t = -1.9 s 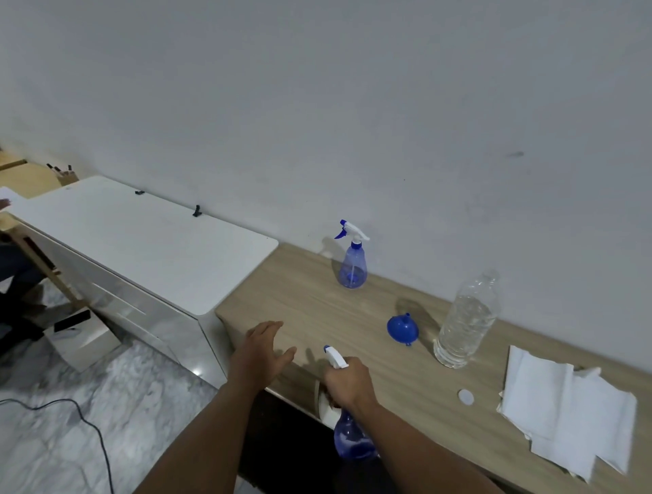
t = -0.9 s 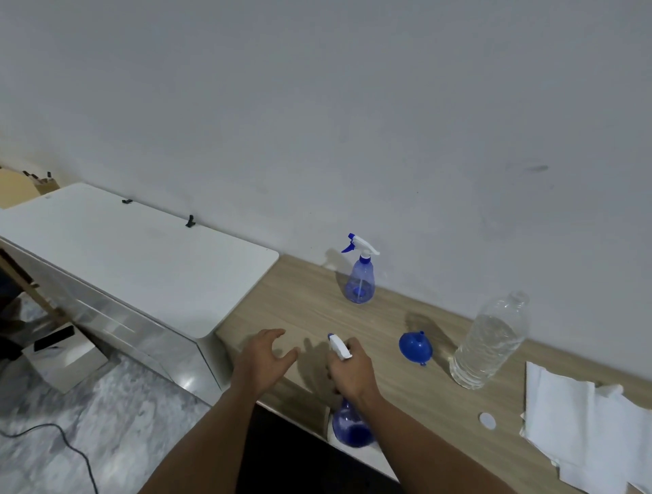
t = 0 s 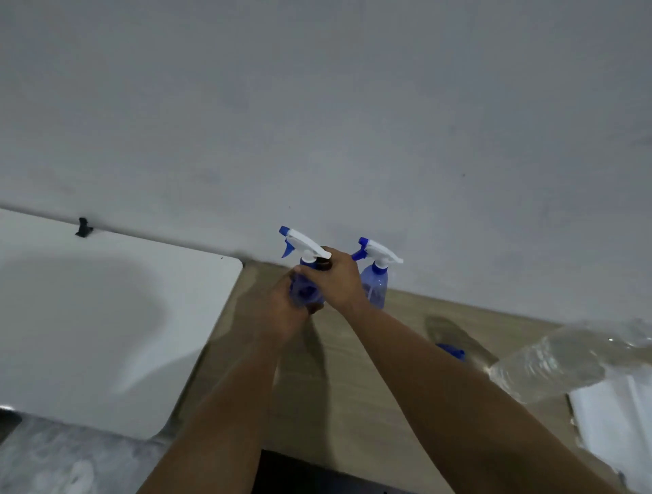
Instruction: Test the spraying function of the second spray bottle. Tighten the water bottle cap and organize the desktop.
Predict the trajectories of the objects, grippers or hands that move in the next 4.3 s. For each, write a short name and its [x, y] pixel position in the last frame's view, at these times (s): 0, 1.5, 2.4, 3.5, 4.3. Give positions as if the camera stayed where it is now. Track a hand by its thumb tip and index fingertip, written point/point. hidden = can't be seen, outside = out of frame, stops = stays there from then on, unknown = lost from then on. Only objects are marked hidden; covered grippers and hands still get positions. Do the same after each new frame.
dark blue spray bottle with narrow neck: [308, 277] [295, 281] stops
white bottle cap: hidden [552, 442] outside [645, 331] [631, 330]
clear plastic water bottle: [565, 362] [565, 362] [568, 372] [590, 378] [595, 374]
blue funnel: [451, 352] [451, 352] [451, 352] [451, 352] [465, 363]
left hand: [315, 306]/[306, 290] [615, 407]/[558, 323] [620, 392]/[571, 327] [628, 391]/[577, 334] [527, 395]/[475, 332]
right hand: [299, 269]/[309, 263] [554, 449]/[547, 435] outside/[639, 322] [647, 337]/[640, 318] [589, 366]/[629, 334]

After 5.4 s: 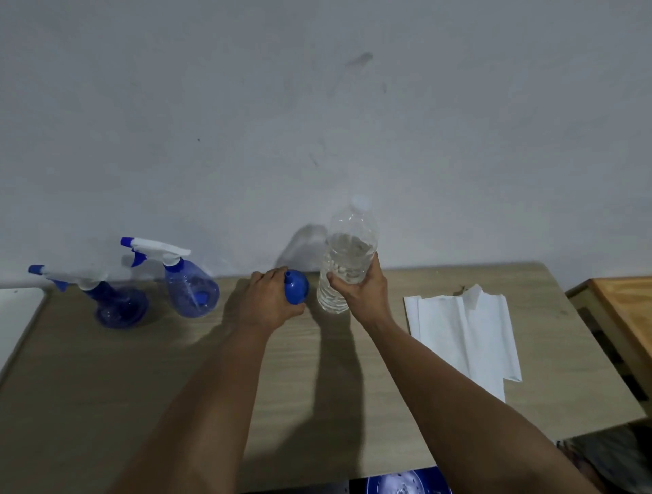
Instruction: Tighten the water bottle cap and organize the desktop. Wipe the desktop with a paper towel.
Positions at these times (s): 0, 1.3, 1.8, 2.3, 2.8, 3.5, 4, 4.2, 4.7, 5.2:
white bottle cap: [361, 204] [335, 200] stops
clear plastic water bottle: [347, 260] [327, 258] stops
white paper towel sheet: hidden hidden [484, 361] [493, 363] [486, 363] [509, 352] [462, 304] [378, 302] [115, 350] [27, 405]
left hand: [302, 307]/[287, 274] [364, 336]/[338, 292] [459, 384]/[450, 346] [486, 381]/[482, 348] [475, 353]/[498, 322] [517, 332]/[530, 318] [459, 272]/[471, 259] [369, 271]/[385, 248] [46, 359]/[68, 308] outside
right hand: [327, 278]/[350, 251] [460, 317]/[468, 296] [517, 377]/[513, 366] [502, 369]/[496, 366] [497, 363]/[482, 352] [535, 362]/[517, 352] [518, 281]/[484, 295] [425, 269]/[422, 260] [148, 313]/[137, 296] [72, 370]/[90, 369]

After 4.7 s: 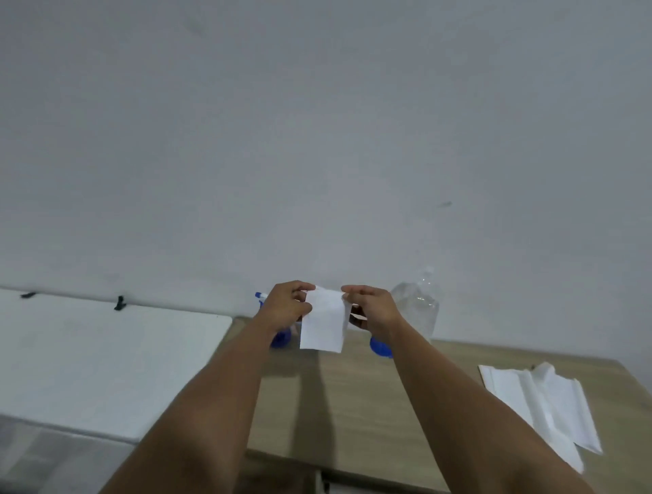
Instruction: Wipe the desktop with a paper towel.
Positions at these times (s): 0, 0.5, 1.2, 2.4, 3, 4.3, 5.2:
white paper towel sheet: [324, 320] [268, 349] [251, 356] [359, 362] [442, 378] [217, 372] [281, 441]
left hand: [304, 313]/[313, 294] [257, 334]/[261, 331] [229, 358]/[227, 350] [276, 367]/[268, 350] [317, 379]/[308, 359] [157, 386]/[148, 369] [266, 390]/[261, 370]
right hand: [346, 301]/[341, 294] [290, 335]/[295, 340] [272, 354]/[277, 340] [329, 375]/[356, 354] [413, 382]/[446, 371] [184, 387]/[213, 368] [244, 481]/[277, 432]

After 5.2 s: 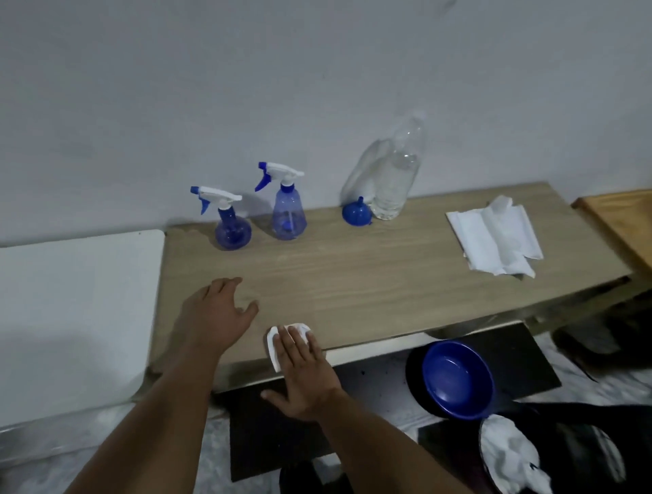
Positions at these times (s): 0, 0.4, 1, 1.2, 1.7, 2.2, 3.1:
white paper towel sheet: [286, 341] [391, 317] [485, 300] [465, 313] [310, 348] [365, 310] [613, 474]
left hand: [255, 303]/[238, 282] [323, 284]/[304, 264] [349, 273]/[328, 255] [338, 276]/[316, 257] [255, 296]/[232, 276] [334, 286]/[327, 283] [594, 455]/[593, 446]
right hand: [265, 390]/[279, 335] [365, 356]/[385, 309] [441, 317]/[484, 294] [417, 336]/[465, 305] [323, 392]/[310, 356] [366, 315]/[363, 311] outside

